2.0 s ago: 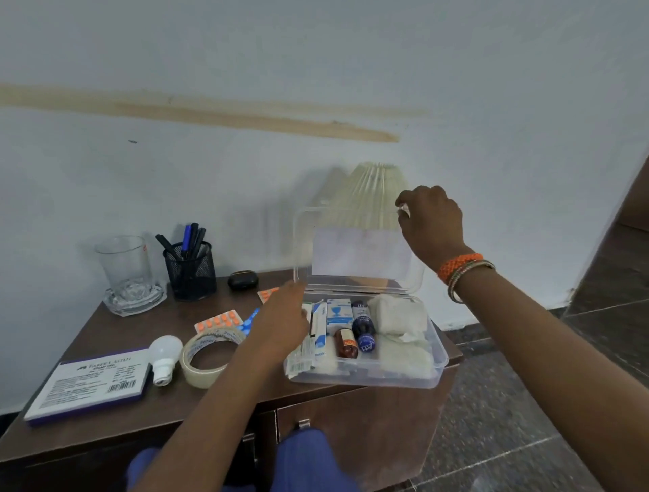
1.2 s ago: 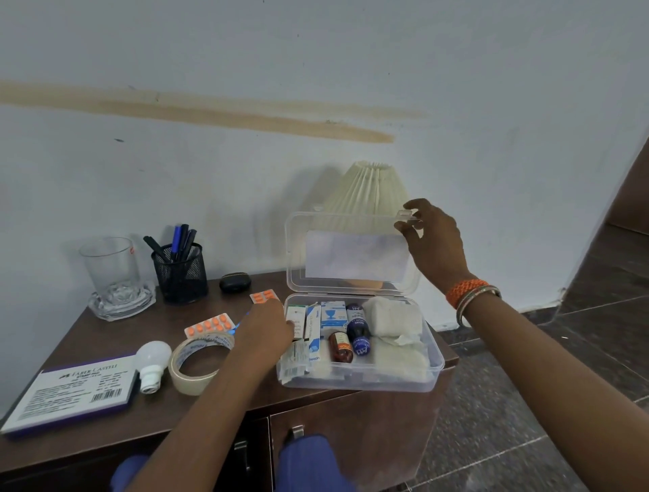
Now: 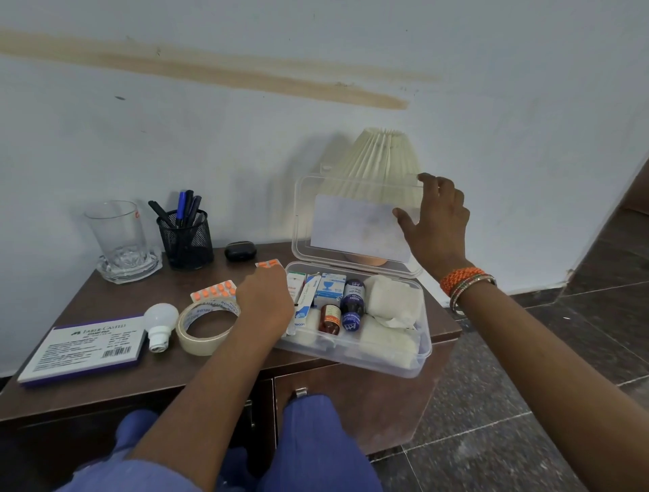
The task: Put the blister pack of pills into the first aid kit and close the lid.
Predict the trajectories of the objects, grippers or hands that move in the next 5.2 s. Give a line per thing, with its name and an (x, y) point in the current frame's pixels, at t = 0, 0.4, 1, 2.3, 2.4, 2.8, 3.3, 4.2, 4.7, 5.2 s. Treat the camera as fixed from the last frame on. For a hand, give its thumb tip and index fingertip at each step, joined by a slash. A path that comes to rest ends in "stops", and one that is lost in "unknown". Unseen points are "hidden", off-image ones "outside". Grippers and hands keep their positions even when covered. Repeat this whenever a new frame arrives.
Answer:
blue blister pack: (244, 293) (244, 293) (244, 293) (238, 240) (257, 237) (379, 292) (392, 329) (389, 336) stops
orange pill blister pack: (213, 291) (213, 291) (213, 291) (213, 291) (213, 291) (213, 291) (213, 291) (213, 291) (213, 291) (192, 273)
left hand: (280, 292)/(274, 278) (261, 267)/(263, 256) (192, 268)/(207, 259) (234, 247)/(241, 242) (251, 247)/(256, 240) (364, 302)/(362, 300) (363, 310)/(369, 312) (203, 276)/(214, 265) (171, 290)/(180, 283) (181, 271)/(183, 261)
right hand: (399, 208)/(422, 176) (394, 200)/(423, 153) (249, 252)/(241, 258) (237, 218)/(241, 219) (264, 214)/(264, 219) (381, 265)/(387, 266) (387, 304)/(393, 308) (250, 243)/(245, 242) (231, 286)/(217, 274) (218, 267)/(208, 261)

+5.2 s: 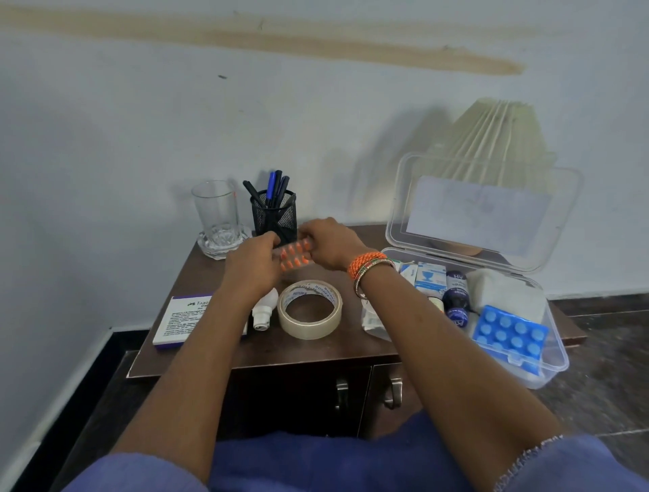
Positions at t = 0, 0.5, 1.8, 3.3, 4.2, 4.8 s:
orange pill blister pack: (294, 255) (358, 222) (524, 326) hidden hidden (535, 344)
orange pill blister pack: (362, 257) (362, 257) (362, 257) hidden (351, 221) (500, 285)
left hand: (279, 252)/(279, 242) (340, 226)/(332, 212) (496, 307)/(490, 299) (318, 252)/(317, 236) (348, 223)/(342, 226) (478, 285)/(478, 279)
right hand: (310, 249)/(300, 242) (362, 207)/(362, 197) (525, 296)/(523, 293) (348, 250)/(348, 253) (348, 215)/(353, 206) (499, 260)/(511, 262)

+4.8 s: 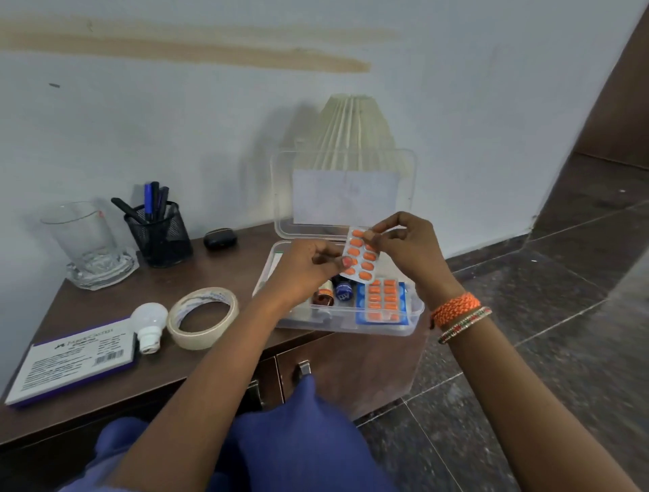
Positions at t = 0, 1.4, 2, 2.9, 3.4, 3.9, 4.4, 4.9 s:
clear plastic first aid box: (340, 276) (344, 276) (344, 273) (341, 279) (339, 270) (338, 269) (342, 266) (367, 267)
orange pill blister pack: (360, 255) (391, 285) (391, 285) hidden hidden hidden hidden hidden
left hand: (349, 259)/(349, 254) (272, 244)/(273, 233) (230, 225)/(252, 233) (288, 276)/(279, 267) (304, 300)/(322, 264) (303, 296)/(320, 259) (306, 286)/(314, 265) (308, 281)/(318, 268)
right hand: (363, 233)/(374, 233) (405, 232)/(396, 223) (408, 229)/(397, 223) (382, 297)/(385, 254) (395, 284)/(386, 253) (397, 286)/(387, 257) (397, 286)/(388, 258) (444, 279)/(426, 246)

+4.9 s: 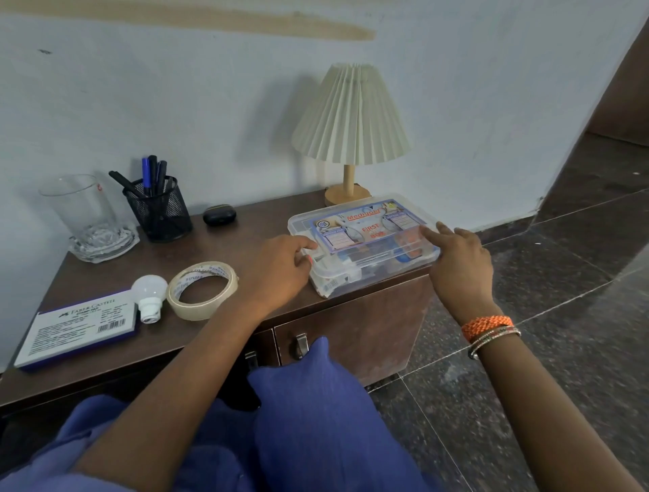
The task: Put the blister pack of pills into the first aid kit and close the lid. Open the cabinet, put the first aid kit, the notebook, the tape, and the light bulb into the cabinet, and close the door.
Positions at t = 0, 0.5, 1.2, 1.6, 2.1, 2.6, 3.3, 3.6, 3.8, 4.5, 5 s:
brown wooden cabinet door: (355, 332) (355, 332) (355, 332) (355, 332) (355, 332) (388, 372) (418, 426) (457, 426) (489, 422) (500, 408) (500, 408)
brown wooden cabinet door: (142, 370) (142, 370) (142, 370) (142, 370) (142, 370) (142, 370) (142, 370) (142, 370) (142, 370) (142, 370) (156, 477)
left hand: (306, 256)/(316, 243) (242, 226)/(254, 221) (136, 267)/(153, 256) (214, 279)/(222, 264) (251, 364)/(263, 349) (278, 358)/(284, 354) (324, 433)/(364, 420) (372, 350)/(385, 332) (393, 365)/(409, 329) (346, 356)/(360, 327) (215, 379)/(210, 353)
right hand: (442, 257)/(425, 224) (308, 219)/(283, 202) (184, 267)/(198, 262) (220, 258)/(213, 263) (296, 361)/(292, 359) (321, 347)/(320, 359) (379, 347)/(437, 304) (439, 372)/(431, 342) (477, 375)/(457, 330) (476, 344)/(471, 319) (235, 350)/(251, 333)

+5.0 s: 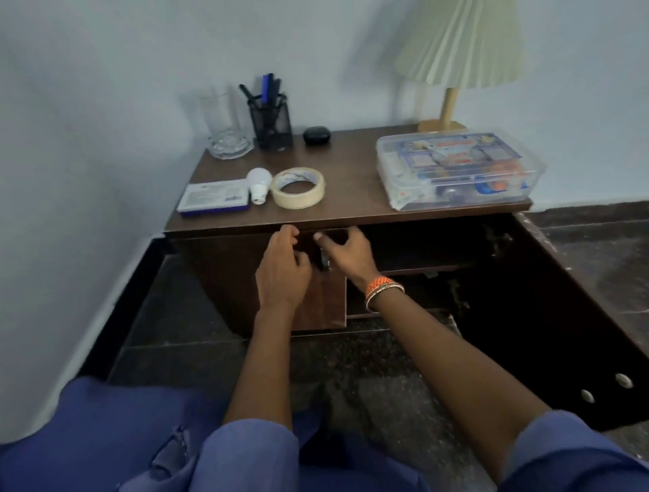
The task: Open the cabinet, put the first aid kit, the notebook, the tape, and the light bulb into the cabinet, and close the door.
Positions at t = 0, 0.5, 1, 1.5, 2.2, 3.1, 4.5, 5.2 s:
brown wooden cabinet door: (259, 282) (271, 313) (254, 335) (261, 329) (223, 351) (145, 363) (176, 299) (176, 299)
left hand: (299, 250)/(299, 230) (260, 266)/(222, 269) (287, 275)/(224, 277) (285, 272)/(219, 281) (234, 334)/(228, 320) (121, 344)/(113, 326) (406, 174)/(378, 165) (407, 173)/(396, 155)
right hand: (316, 237)/(330, 232) (311, 271)/(329, 273) (297, 316)/(308, 318) (280, 268)/(218, 259) (216, 305)/(198, 293) (136, 345)/(141, 300) (502, 155)/(543, 153) (521, 155)/(532, 167)

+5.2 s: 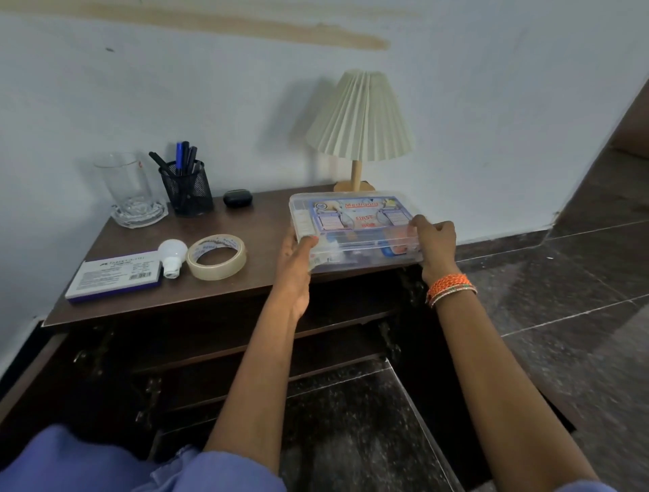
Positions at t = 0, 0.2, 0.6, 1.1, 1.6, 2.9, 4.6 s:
clear plastic first aid box: (357, 230) (369, 236) (352, 317) (321, 362) (326, 316) (331, 295) (269, 335)
left hand: (320, 239)/(309, 222) (309, 253)/(296, 232) (289, 362)/(299, 325) (272, 378)/(270, 366) (286, 339)/(275, 324) (274, 346)/(271, 331) (66, 340)/(69, 329)
right hand: (414, 216)/(424, 224) (431, 228)/(425, 231) (423, 315)/(408, 307) (376, 365)/(379, 366) (374, 310)/(375, 308) (335, 313)/(334, 288) (91, 298)/(111, 253)

